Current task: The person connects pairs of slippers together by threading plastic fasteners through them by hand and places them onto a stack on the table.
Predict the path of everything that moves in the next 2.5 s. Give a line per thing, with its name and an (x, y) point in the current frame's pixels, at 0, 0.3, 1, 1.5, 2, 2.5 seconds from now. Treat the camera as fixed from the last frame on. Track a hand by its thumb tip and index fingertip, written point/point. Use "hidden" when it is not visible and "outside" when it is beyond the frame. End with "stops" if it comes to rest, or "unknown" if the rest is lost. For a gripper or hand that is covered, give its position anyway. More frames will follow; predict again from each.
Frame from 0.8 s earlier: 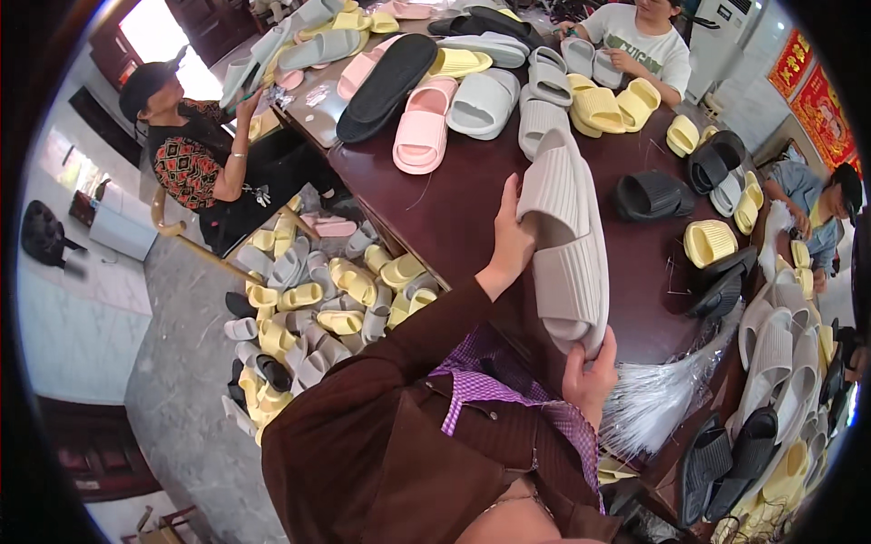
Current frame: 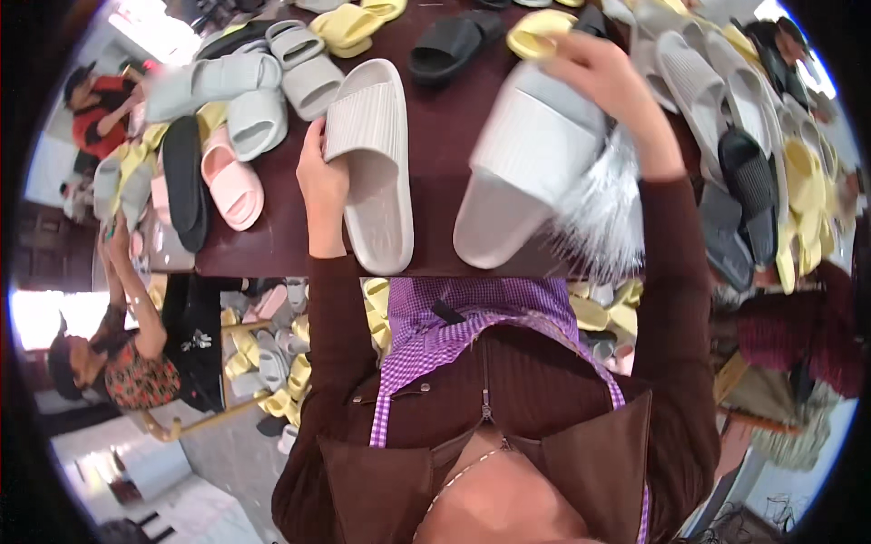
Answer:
light grey slipper: (370, 163) (389, 178) stops
light grey slipper: (528, 163) (495, 180) stops
thin clear plastic fastener: hidden hidden hidden hidden (557, 249) (398, 214)
left hand: (333, 153)/(312, 124) (360, 171)/(340, 141) (535, 260)/(541, 249) (557, 292)/(571, 286) (534, 258)/(541, 253) (304, 198)/(315, 192)
right hand: (556, 66)/(547, 46) (590, 76)/(588, 58) (611, 222)/(611, 214) (613, 228)/(612, 216) (601, 219)/(597, 199) (601, 218)/(600, 201)

